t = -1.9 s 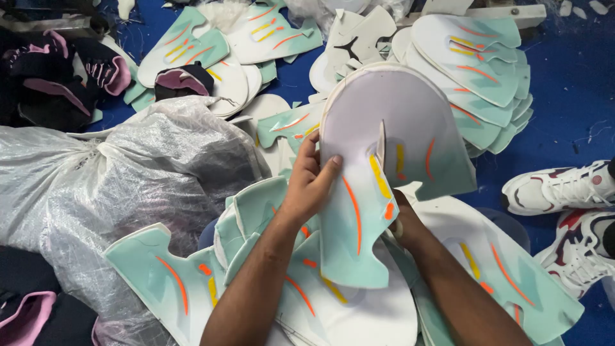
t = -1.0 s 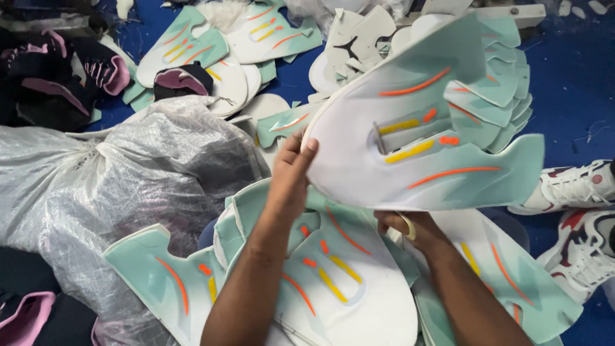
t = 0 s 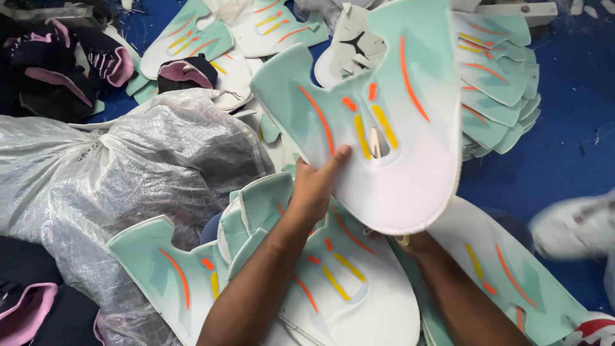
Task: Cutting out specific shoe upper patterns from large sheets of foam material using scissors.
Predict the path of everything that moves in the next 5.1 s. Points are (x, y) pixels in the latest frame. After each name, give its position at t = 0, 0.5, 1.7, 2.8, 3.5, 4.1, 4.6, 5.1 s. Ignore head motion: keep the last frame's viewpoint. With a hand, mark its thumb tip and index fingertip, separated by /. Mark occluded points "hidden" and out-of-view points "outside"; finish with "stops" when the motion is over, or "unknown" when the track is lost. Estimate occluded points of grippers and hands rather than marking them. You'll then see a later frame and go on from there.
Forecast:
scissors with yellowish handles: (376, 146) (383, 152) (397, 169) (377, 188) (402, 170) (582, 112) (368, 133) (368, 119)
mint and white shoe upper: (375, 130) (383, 142) (398, 168) (347, 167) (346, 158) (459, 60) (469, 65) (469, 65)
left hand: (346, 149)/(337, 134) (354, 159)/(346, 150) (365, 171)/(365, 163) (335, 178)/(353, 175) (294, 147)/(347, 135) (297, 140)/(318, 115) (285, 141)/(301, 128) (287, 146)/(301, 136)
right hand: (386, 196)/(377, 194) (392, 213)/(385, 212) (387, 190)/(382, 191) (368, 221)/(370, 215) (382, 191)/(378, 184) (508, 109)/(516, 94) (359, 156)/(364, 150) (353, 141)/(361, 139)

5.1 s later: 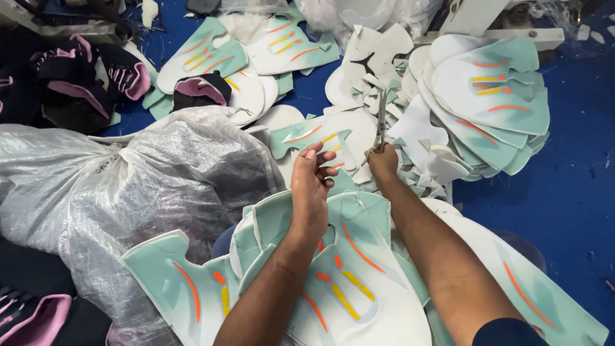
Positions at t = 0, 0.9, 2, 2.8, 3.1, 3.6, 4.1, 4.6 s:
scissors with yellowish handles: (381, 130) (552, 127) (398, 185) (398, 167) (399, 192) (391, 202) (392, 201) (397, 199)
mint and white shoe upper: (327, 142) (432, 67) (498, 76) stops
mint and white shoe upper: (352, 293) (352, 293) (251, 103) (359, 124) (372, 136) (385, 149) (384, 148) (396, 159)
left hand: (308, 154)/(321, 144) (346, 157)/(305, 126) (286, 144)/(290, 131) (359, 167)/(359, 157) (357, 172)/(353, 162) (340, 158)/(324, 121) (339, 158)/(320, 121) (354, 166)/(343, 130)
right hand: (365, 151)/(373, 149) (465, 135)/(494, 122) (391, 214)/(386, 212) (393, 224)/(386, 214) (387, 224)/(382, 218) (393, 242)/(381, 228) (396, 248)/(389, 244) (385, 233)/(386, 230)

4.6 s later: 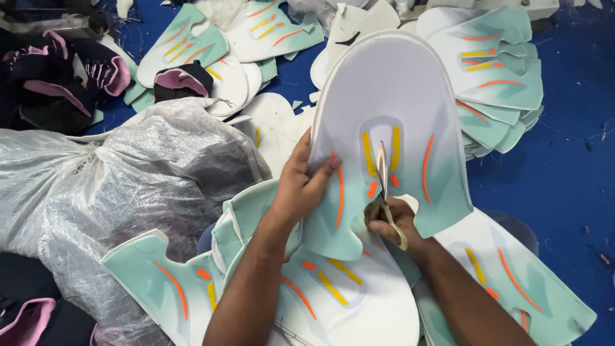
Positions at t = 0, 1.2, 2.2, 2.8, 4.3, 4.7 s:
scissors with yellowish handles: (384, 192) (384, 166) (399, 214) (378, 160) (376, 146) (386, 151)
mint and white shoe upper: (381, 152) (390, 177) (405, 139) (402, 155) (372, 138) (386, 150)
left hand: (336, 162)/(323, 125) (347, 165)/(342, 138) (327, 152)/(324, 142) (338, 158)/(329, 132) (335, 151)/(325, 134) (352, 158)/(348, 148)
right hand: (373, 228)/(374, 224) (379, 212)/(370, 195) (388, 219)/(386, 215) (384, 216)/(377, 204) (375, 224)/(371, 214) (406, 205)/(386, 189)

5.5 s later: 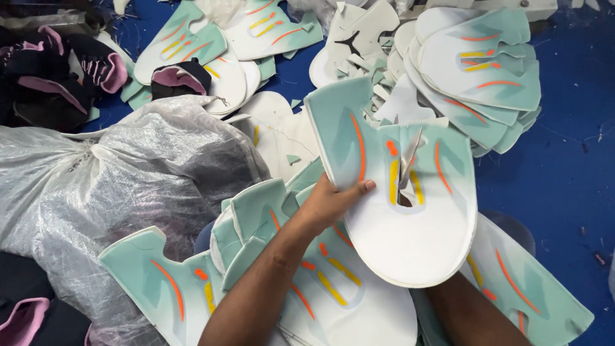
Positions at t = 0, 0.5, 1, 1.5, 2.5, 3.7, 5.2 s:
scissors with yellowish handles: (406, 173) (366, 154) (387, 179) (370, 195) (510, 139) (386, 155) (410, 146)
mint and white shoe upper: (405, 183) (367, 142) (327, 172) (344, 171) (406, 133) (488, 58) (488, 58)
mint and white shoe upper: (338, 280) (338, 280) (338, 280) (338, 280) (338, 280) (342, 293) (339, 117)
left hand: (374, 182)/(365, 163) (307, 158)/(334, 145) (284, 148)/(324, 161) (340, 178)/(352, 174) (286, 142)/(324, 127) (361, 233)/(341, 192) (299, 139)/(313, 129)
right hand: (412, 195)/(392, 184) (391, 185)/(383, 176) (381, 204)/(381, 202) (362, 230)/(362, 218) (465, 156)/(465, 135) (379, 174)/(383, 180) (397, 169)/(401, 166)

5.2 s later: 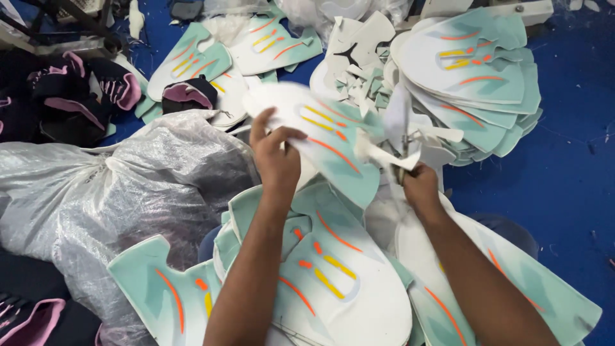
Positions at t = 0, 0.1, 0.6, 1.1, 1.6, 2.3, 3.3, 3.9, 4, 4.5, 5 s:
scissors with yellowish handles: (405, 149) (420, 133) (439, 200) (434, 206) (382, 191) (393, 175) (366, 198) (369, 199) (369, 199) (376, 194) (383, 191)
mint and white shoe upper: (322, 122) (324, 120) (387, 160) (384, 162) (273, 109) (333, 124) (331, 134) (352, 147) (349, 146) (355, 151) (363, 159)
left hand: (289, 145)/(302, 135) (290, 151)/(298, 146) (314, 165)/(328, 162) (362, 184)/(367, 174) (288, 148)/(287, 132) (332, 165)/(335, 157) (297, 147)/(283, 125) (319, 159)/(307, 129) (318, 159)/(304, 129) (326, 164)/(314, 134) (338, 172)/(330, 144)
right hand: (392, 172)/(396, 169) (400, 162)/(398, 163) (418, 183)/(401, 160) (420, 185)/(402, 162) (373, 215)/(374, 213) (377, 230)/(374, 212) (362, 234)/(368, 236) (378, 240)/(364, 238) (369, 241)/(369, 239) (364, 228)/(368, 227) (370, 219)/(373, 226)

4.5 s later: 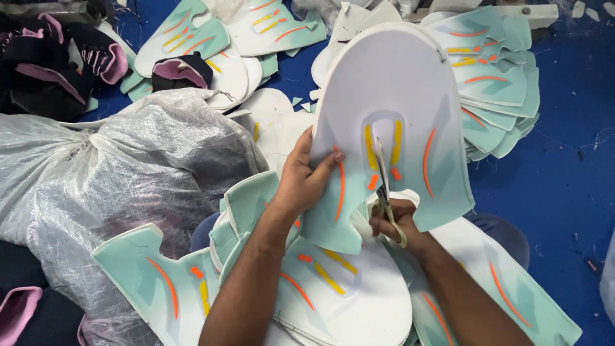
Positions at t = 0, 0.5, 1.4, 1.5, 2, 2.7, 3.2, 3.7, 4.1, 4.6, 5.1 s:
scissors with yellowish handles: (383, 190) (390, 188) (382, 172) (382, 172) (377, 170) (398, 212) (380, 168) (401, 132) (388, 151) (377, 149) (388, 155)
mint and white shoe upper: (383, 145) (391, 154) (386, 179) (387, 179) (383, 182) (409, 140) (402, 168) (397, 120) (384, 139) (375, 140) (388, 155)
left hand: (341, 157)/(329, 125) (352, 166)/(345, 137) (349, 160)/(342, 134) (350, 159)/(346, 137) (343, 152)/(339, 132) (347, 166)/(348, 158) (347, 159)/(345, 139) (381, 193)/(380, 200) (346, 151)/(341, 136) (343, 150)/(336, 143) (356, 162)/(353, 151)
right hand: (370, 224)/(373, 223) (375, 216)/(377, 223) (367, 227)/(365, 195) (369, 224)/(366, 197) (368, 217)/(363, 201) (384, 212)/(381, 211) (377, 227)/(373, 218) (388, 200)/(382, 206) (387, 224)/(376, 208) (386, 210)/(373, 206) (388, 209)/(377, 207)

